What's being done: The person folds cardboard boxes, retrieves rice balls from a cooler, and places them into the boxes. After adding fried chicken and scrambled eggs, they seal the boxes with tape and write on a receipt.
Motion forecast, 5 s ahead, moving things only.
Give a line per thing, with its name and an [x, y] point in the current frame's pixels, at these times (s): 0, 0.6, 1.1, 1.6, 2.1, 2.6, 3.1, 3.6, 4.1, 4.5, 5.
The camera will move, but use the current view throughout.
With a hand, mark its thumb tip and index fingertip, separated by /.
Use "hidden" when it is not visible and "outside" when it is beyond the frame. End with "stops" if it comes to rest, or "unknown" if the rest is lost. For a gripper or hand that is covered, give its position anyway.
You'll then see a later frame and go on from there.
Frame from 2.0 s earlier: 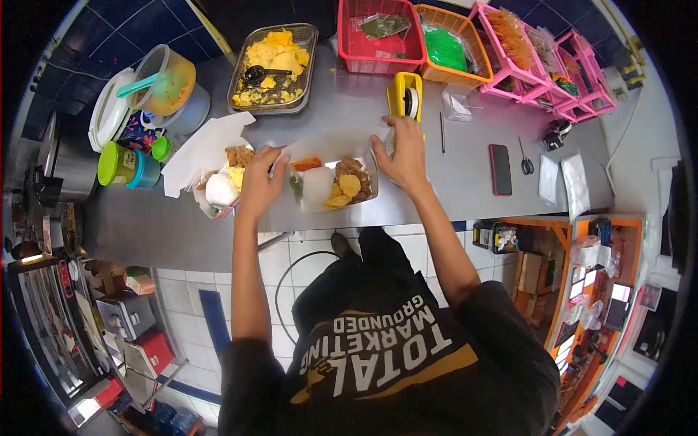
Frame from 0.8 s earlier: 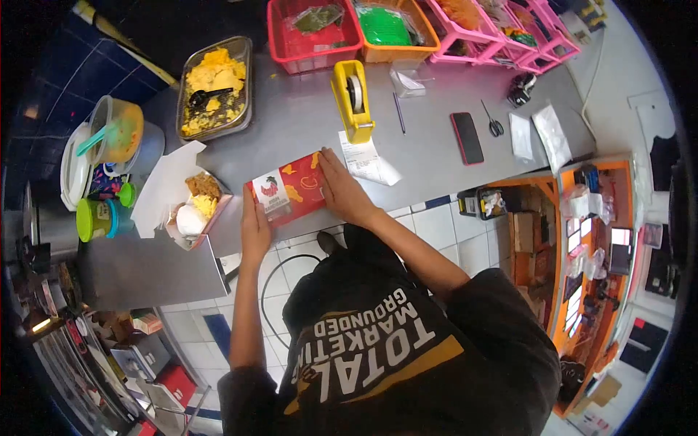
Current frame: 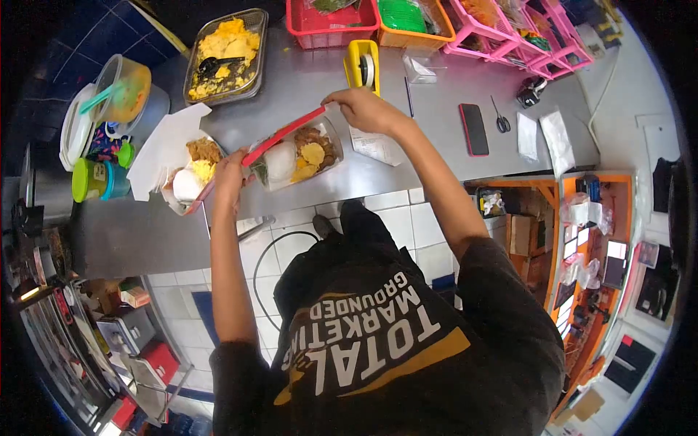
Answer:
thin dark purple pen: [409, 97] [408, 95] [420, 119] [419, 149] [396, 155] [398, 156] [398, 156] [400, 158] stops
left hand: [243, 148]/[253, 150] [252, 162]/[235, 147] [373, 155]/[350, 144] [367, 183]/[363, 185] [368, 191]/[371, 207] stops
right hand: [343, 109]/[328, 104] [411, 102]/[416, 101] [416, 127]/[416, 130] [402, 154]/[405, 149] [382, 155]/[386, 150] [382, 156]/[388, 153] [382, 156]/[387, 153] [383, 158]/[389, 154] stops

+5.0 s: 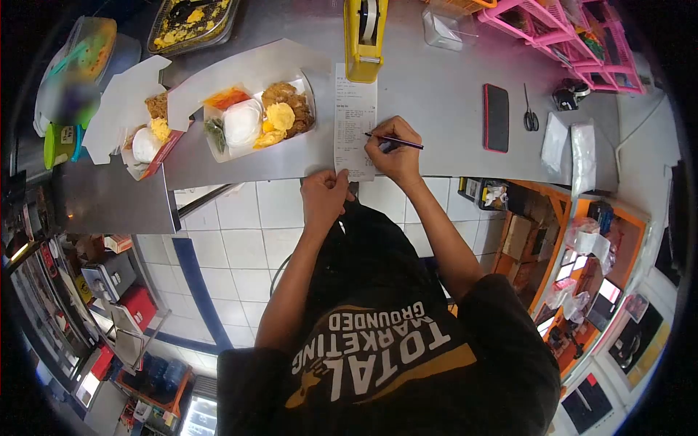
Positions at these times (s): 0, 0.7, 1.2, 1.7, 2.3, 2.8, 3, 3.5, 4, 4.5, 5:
thin dark purple pen: [394, 141] [391, 142] [392, 146] [393, 147] [422, 87] [398, 90] stops
left hand: [347, 172]/[347, 187] [346, 172]/[347, 188] [347, 171]/[347, 188] [347, 173]/[348, 186] [323, 172]/[319, 188] [197, 116]/[202, 104] [212, 126]/[208, 109] [206, 114]/[212, 110] [200, 117]/[211, 113] [209, 128]/[213, 114] [210, 128]/[208, 115]
right hand: [372, 139]/[379, 136] [372, 142]/[378, 140] [372, 146]/[379, 143] [374, 146]/[380, 144] [425, 102]/[438, 94] [284, 119]/[287, 105] [288, 109]/[304, 92] [301, 103]/[302, 91] [296, 85]/[295, 100] [287, 118]/[297, 114] [298, 104]/[301, 105]

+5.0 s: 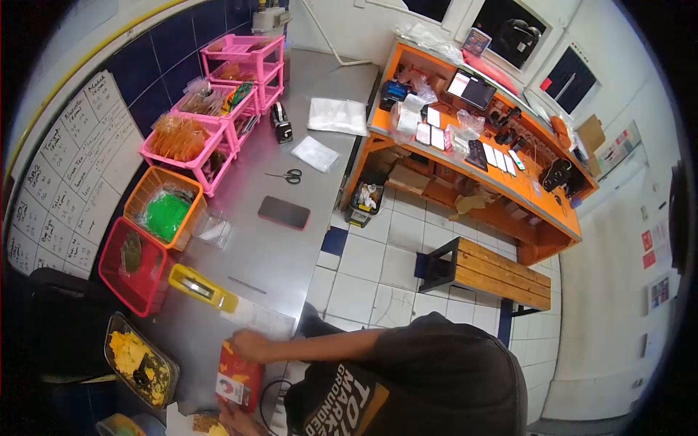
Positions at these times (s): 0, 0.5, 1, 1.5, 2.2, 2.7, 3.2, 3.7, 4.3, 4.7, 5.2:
red cardboard meal box: [239, 376] [236, 372] [230, 361] [229, 366] [225, 361] [224, 360] [222, 357] [224, 356] [224, 356] [222, 364] [224, 363]
red cardboard meal box: [199, 423] [199, 423] [199, 423] [199, 423] [199, 423] [199, 423] [199, 423] [199, 423] [199, 423] outside outside
left hand: [227, 400]/[220, 399] [253, 395]/[218, 374] [250, 384]/[217, 369] [247, 383]/[222, 367] [245, 372]/[222, 355] [244, 371]/[221, 355] [241, 367]/[217, 352] [240, 367]/[217, 352] [220, 371]/[198, 367] outside outside
right hand: [235, 348]/[237, 346] [248, 355]/[252, 350] [245, 372]/[239, 332] [243, 338]/[237, 330] [216, 292]/[217, 288] [230, 299]/[233, 302] [242, 356]/[245, 359] [244, 362]/[247, 362] [258, 363]/[264, 357] [232, 407]/[237, 402] [201, 418]/[192, 411]

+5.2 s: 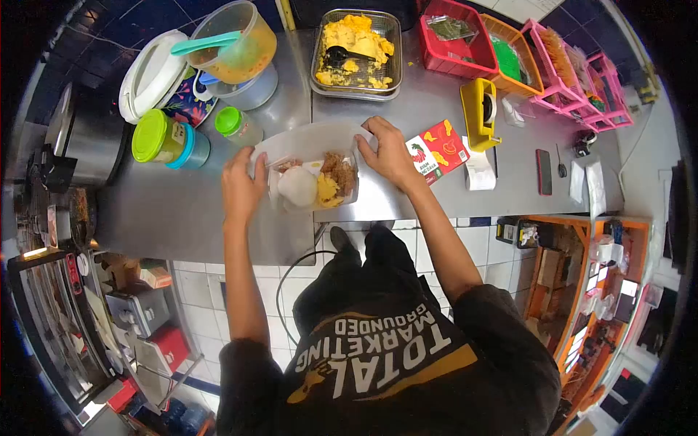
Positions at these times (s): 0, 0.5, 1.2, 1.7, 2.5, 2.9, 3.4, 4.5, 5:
red cardboard meal box: [312, 172] [309, 161] [315, 181] [316, 181] [318, 184] [319, 177] [321, 176] [325, 170] [329, 168]
left hand: [260, 158]/[251, 150] [263, 139]/[268, 136] [283, 188]/[277, 169] [270, 171]/[280, 171] [286, 190]/[276, 167] [306, 209]/[307, 165] [309, 207]/[320, 173] [324, 199]/[338, 169] [332, 197]/[342, 166]
right hand: [361, 142]/[364, 129] [340, 120]/[345, 120] [349, 180]/[355, 155] [356, 153]/[356, 164] [357, 180]/[362, 171] [350, 191]/[360, 180] [355, 184]/[366, 169] [497, 138]/[499, 137] [494, 129]/[486, 131]

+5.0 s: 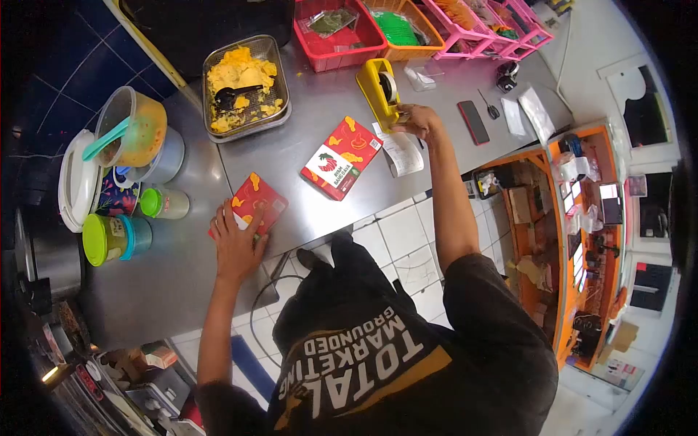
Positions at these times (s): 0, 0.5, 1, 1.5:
left hand: [262, 235]/[259, 204] [270, 225]/[261, 194] stops
right hand: [399, 104]/[393, 109] [397, 138]/[393, 142] [275, 220]/[278, 225] [278, 218]/[277, 217]

